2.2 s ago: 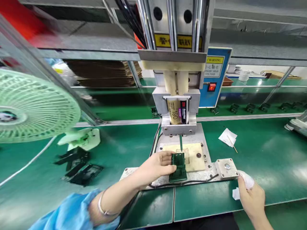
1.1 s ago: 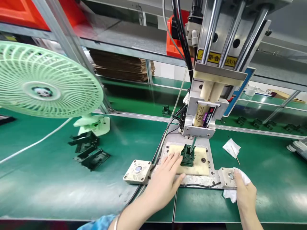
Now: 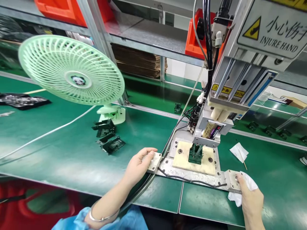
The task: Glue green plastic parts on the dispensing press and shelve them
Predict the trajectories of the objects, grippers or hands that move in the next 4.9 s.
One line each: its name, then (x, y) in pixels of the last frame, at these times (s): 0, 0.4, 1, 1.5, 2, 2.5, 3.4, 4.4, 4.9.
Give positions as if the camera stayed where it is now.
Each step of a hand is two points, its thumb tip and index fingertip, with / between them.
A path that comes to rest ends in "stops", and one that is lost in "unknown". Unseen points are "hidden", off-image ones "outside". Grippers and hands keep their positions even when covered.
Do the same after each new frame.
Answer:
green plastic housing: (195, 154) (195, 154) (195, 154) (195, 154) (195, 154) (195, 154) (195, 154) (193, 158) outside
white wiping cloth: (243, 188) (243, 188) (243, 188) (244, 190) hidden hidden (245, 189) (244, 188) outside
left hand: (154, 152)/(156, 153) (154, 151)/(156, 153) (155, 151)/(156, 153) (155, 153)/(156, 155) (155, 154)/(157, 156) (155, 154)/(156, 155) (154, 153)/(153, 154) (200, 155)/(196, 150) (202, 201)/outside

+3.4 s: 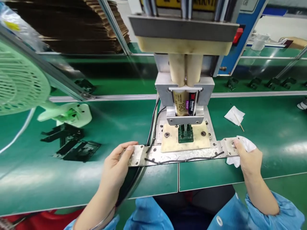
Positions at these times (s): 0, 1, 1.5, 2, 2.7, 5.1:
green plastic housing: (186, 133) (182, 138) outside outside (187, 210) (147, 82)
green plastic housing: (82, 151) (82, 151) (82, 151) (82, 151) (82, 151) (114, 144)
white wiping cloth: (242, 150) (241, 150) (232, 219) outside outside (243, 161)
left hand: (134, 146)/(137, 145) (186, 134)/(184, 129) (188, 196)/outside outside outside/(176, 194) (116, 144)/(113, 144)
right hand: (234, 140)/(237, 139) (233, 140)/(235, 140) outside/(222, 218) outside (199, 222)/outside (238, 156)/(239, 157)

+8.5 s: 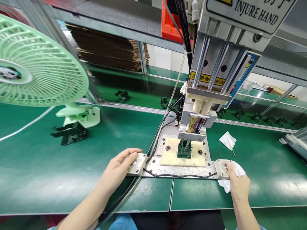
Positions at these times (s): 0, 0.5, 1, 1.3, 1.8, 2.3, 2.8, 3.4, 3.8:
green plastic housing: (184, 149) (184, 149) (184, 149) (184, 149) (184, 149) (184, 149) (184, 149) (185, 147) (180, 167)
left hand: (140, 153)/(141, 153) (141, 154)/(141, 153) (141, 153)/(141, 153) (141, 153)/(141, 153) (140, 153)/(140, 153) (140, 153)/(140, 154) (140, 153)/(140, 154) (190, 152)/(188, 140) (188, 153)/(182, 162)

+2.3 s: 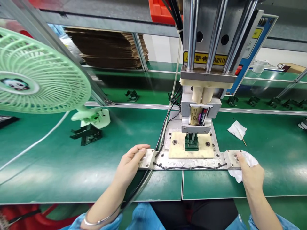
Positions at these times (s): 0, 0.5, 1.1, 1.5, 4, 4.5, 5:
green plastic housing: (191, 142) (191, 142) (191, 139) (187, 159) (156, 97) (163, 96) (163, 96)
green plastic housing: (132, 96) (132, 96) (132, 96) (132, 96) (132, 96) (128, 88) (133, 115)
white wiping cloth: (244, 164) (242, 164) (243, 164) (244, 165) hidden hidden (249, 170)
left hand: (147, 148)/(149, 149) (148, 148)/(149, 148) (196, 144)/(193, 133) (193, 146)/(189, 155) (158, 95)/(155, 90) (142, 97)/(141, 97) (145, 121)/(142, 123)

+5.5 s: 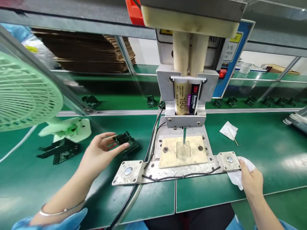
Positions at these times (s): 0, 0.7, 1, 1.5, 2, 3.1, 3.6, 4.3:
green plastic housing: (126, 143) (184, 149) (185, 146) (183, 148) stops
white wiping cloth: (241, 171) (241, 171) (241, 169) (242, 171) (238, 166) stops
left hand: (129, 143)/(119, 136) (187, 150)/(182, 137) (187, 154)/(184, 135) (179, 163)/(175, 131) (138, 162)/(138, 157) (135, 160)/(136, 159) stops
right hand: (240, 160)/(237, 164) (239, 161)/(236, 165) (239, 160)/(237, 164) (240, 158)/(238, 160) (229, 154)/(233, 157) stops

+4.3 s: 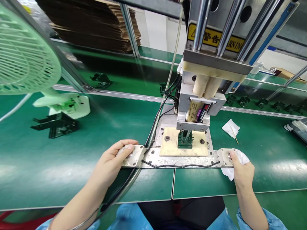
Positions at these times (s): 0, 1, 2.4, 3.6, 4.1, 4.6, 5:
green plastic housing: (185, 139) (185, 139) (186, 138) outside (182, 221) (186, 216) (165, 177)
white wiping cloth: (236, 163) (236, 163) (236, 162) outside outside outside (235, 195)
left hand: (136, 145)/(136, 144) (136, 145)/(136, 144) (191, 141)/(187, 129) (183, 229)/outside outside/(176, 200) outside/(179, 204) (162, 188)/(158, 158)
right hand: (230, 151)/(232, 154) (230, 151)/(232, 153) (230, 152)/(232, 154) outside outside (196, 224)/outside (215, 198)/(219, 192)

